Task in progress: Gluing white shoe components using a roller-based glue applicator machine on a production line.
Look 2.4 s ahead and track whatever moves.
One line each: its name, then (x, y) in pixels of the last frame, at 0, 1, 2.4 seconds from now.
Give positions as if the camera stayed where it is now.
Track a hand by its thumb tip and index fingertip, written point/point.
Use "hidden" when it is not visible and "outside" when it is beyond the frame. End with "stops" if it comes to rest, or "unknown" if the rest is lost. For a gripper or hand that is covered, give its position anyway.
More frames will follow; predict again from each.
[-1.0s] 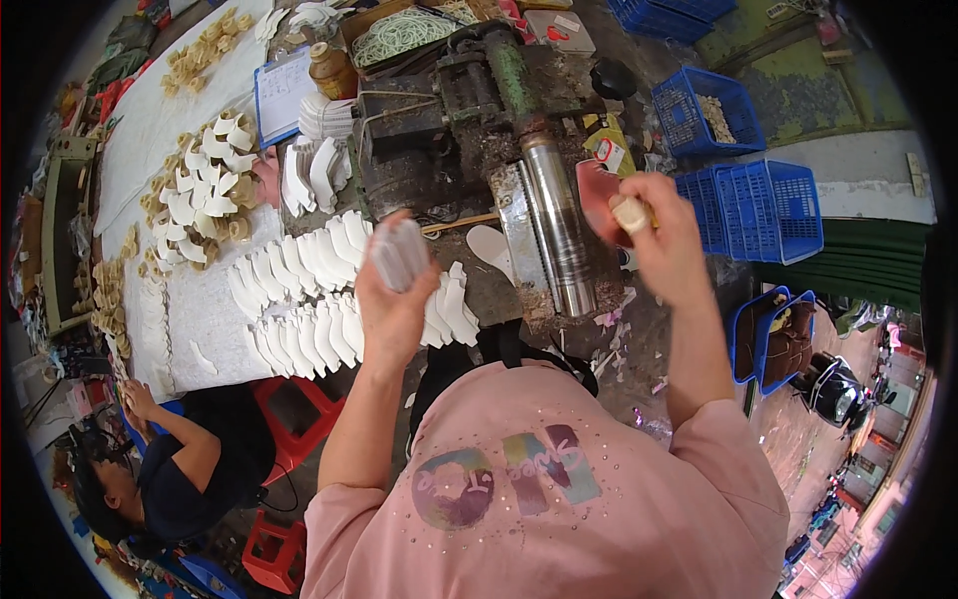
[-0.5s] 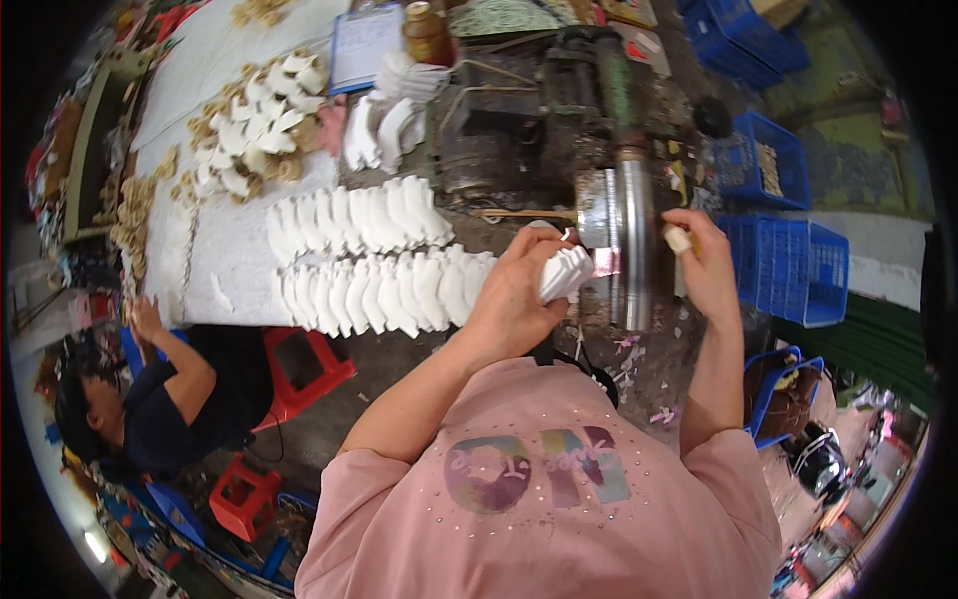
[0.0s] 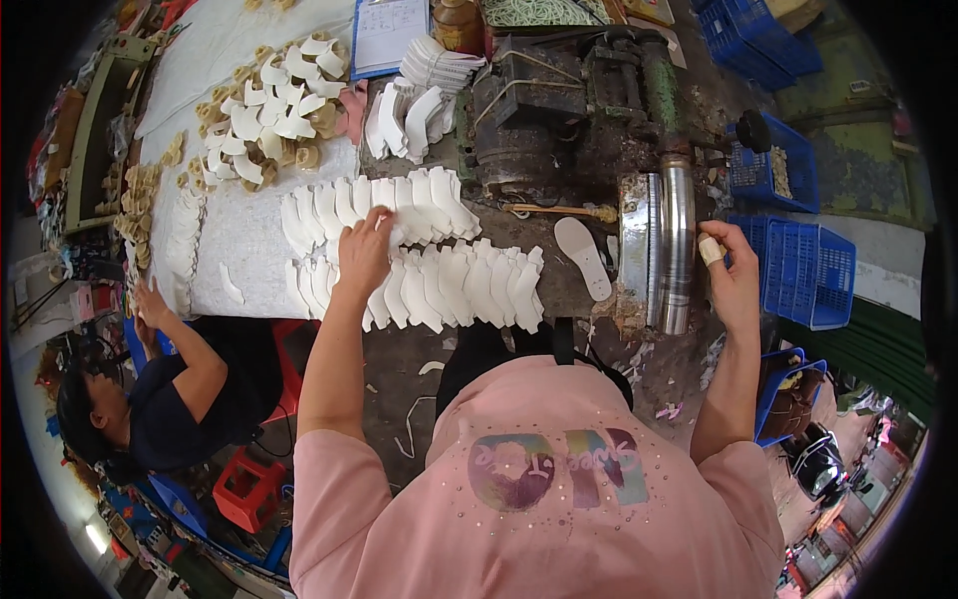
stack of white shoe components: (383, 213) (535, 256) (585, 262)
left hand: (376, 247)/(388, 217) (596, 274)/(555, 208) (640, 290)/(607, 224)
right hand: (705, 243)/(703, 225) (592, 282)/(605, 276) (632, 272)/(635, 267)

